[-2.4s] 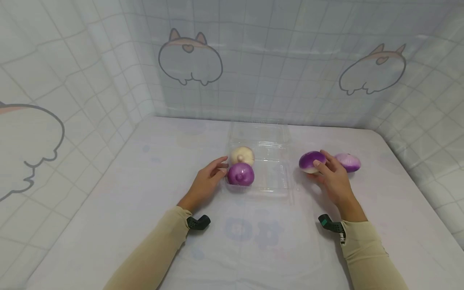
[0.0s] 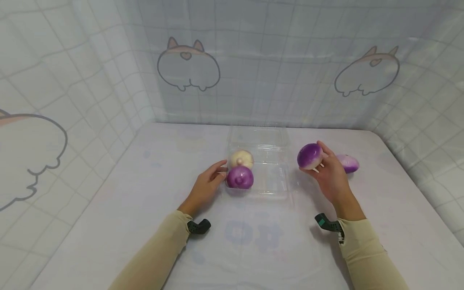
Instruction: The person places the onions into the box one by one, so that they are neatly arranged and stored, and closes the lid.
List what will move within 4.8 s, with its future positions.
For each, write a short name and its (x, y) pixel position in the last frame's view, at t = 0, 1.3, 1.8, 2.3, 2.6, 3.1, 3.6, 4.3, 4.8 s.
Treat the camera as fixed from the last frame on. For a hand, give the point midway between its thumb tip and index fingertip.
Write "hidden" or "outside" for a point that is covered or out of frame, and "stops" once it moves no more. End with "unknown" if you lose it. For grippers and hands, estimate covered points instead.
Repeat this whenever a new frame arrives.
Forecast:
white and purple onion: (310, 156) (300, 151) (294, 150) (289, 151) (285, 151) (280, 150) (280, 152) (274, 155) (274, 155)
right hand: (315, 146) (299, 142) (291, 147) (285, 146) (281, 148) (275, 147) (275, 150) (267, 154) (269, 152)

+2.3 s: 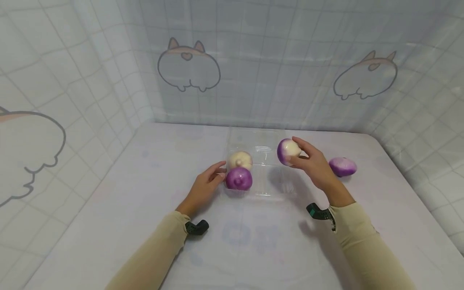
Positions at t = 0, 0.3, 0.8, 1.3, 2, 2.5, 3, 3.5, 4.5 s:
white and purple onion: (289, 152) (284, 152) (280, 151) (279, 153) (273, 156) (274, 157) (271, 158) (270, 159) (265, 165)
right hand: (285, 148) (280, 150) (274, 149) (275, 151) (267, 155) (268, 154) (266, 151) (265, 155) (260, 161)

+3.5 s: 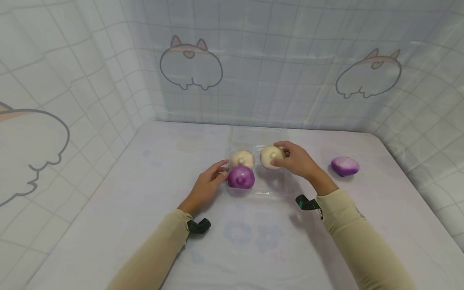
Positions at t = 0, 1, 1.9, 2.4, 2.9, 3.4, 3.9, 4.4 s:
right hand: (267, 154) (262, 160) (265, 159) (269, 156) (290, 152) (315, 154) (341, 152) (357, 152)

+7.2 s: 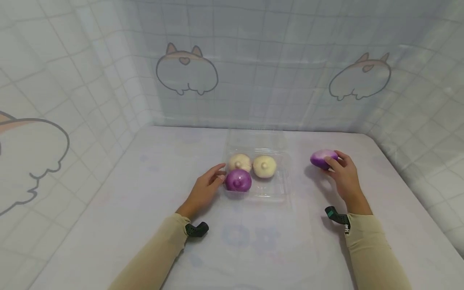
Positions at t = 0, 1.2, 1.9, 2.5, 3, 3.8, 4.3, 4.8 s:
dark purple onion with lilac base: (324, 160) (307, 156) (299, 156) (294, 156) (290, 160) (281, 163) (277, 168) (275, 171)
right hand: (327, 153) (308, 149) (298, 151) (290, 151) (283, 155) (273, 161) (269, 168) (267, 169)

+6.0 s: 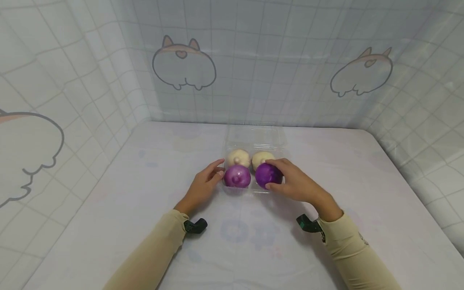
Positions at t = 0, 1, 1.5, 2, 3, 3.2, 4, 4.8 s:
right hand: (261, 175) (260, 175) (260, 176) (258, 177) (259, 178) (260, 177) (285, 145) (281, 140)

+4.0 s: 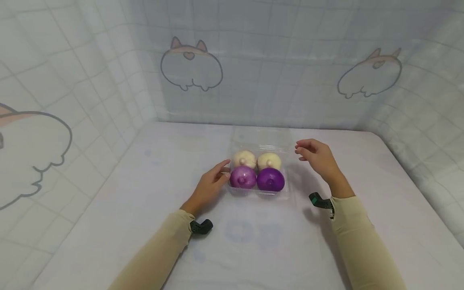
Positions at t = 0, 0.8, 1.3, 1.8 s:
right hand: (292, 146) (287, 142) (284, 142) (289, 137)

